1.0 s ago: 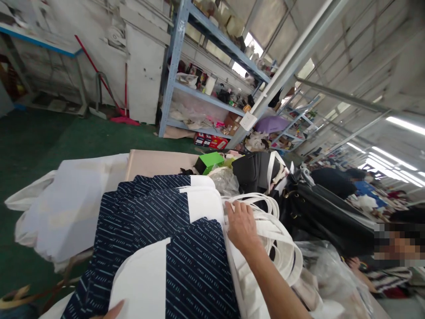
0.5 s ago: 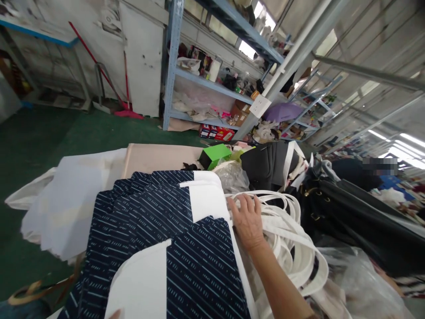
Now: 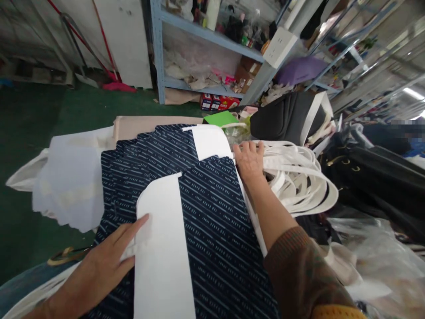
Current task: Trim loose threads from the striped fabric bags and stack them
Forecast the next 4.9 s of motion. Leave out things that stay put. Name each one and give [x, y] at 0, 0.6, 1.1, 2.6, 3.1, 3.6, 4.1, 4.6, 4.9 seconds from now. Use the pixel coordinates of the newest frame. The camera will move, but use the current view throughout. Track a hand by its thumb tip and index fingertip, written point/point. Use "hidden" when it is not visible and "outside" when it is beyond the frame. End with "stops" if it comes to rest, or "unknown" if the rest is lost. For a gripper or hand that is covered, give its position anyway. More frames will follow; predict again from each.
left hand: [134, 245]/[148, 216] [133, 242]/[153, 208] [152, 276]/[151, 243] unknown
right hand: [238, 150]/[236, 149] [244, 206]/[248, 179] [223, 288]/[236, 265] unknown

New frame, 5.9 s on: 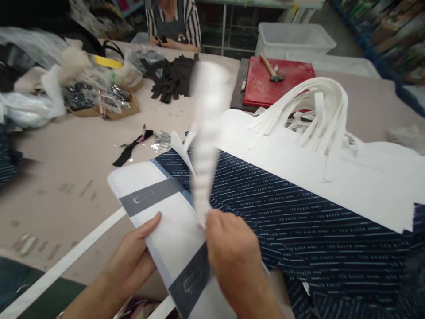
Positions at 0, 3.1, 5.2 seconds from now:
navy striped bag panel with white handle: [169, 235] [111, 193] [93, 200]
navy striped bag panel with white handle: hidden [254, 228] [177, 243]
left hand: [164, 221]/[169, 212] [172, 237]/[179, 231] [158, 256]/[167, 239]
right hand: [217, 213]/[219, 224] [219, 268]/[217, 252] unknown

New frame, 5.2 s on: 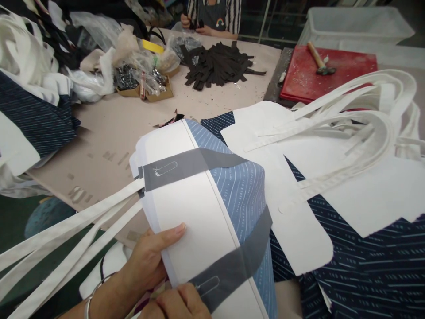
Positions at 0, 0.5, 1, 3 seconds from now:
navy striped bag panel with white handle: [286, 204] [286, 204] [272, 176] [200, 205]

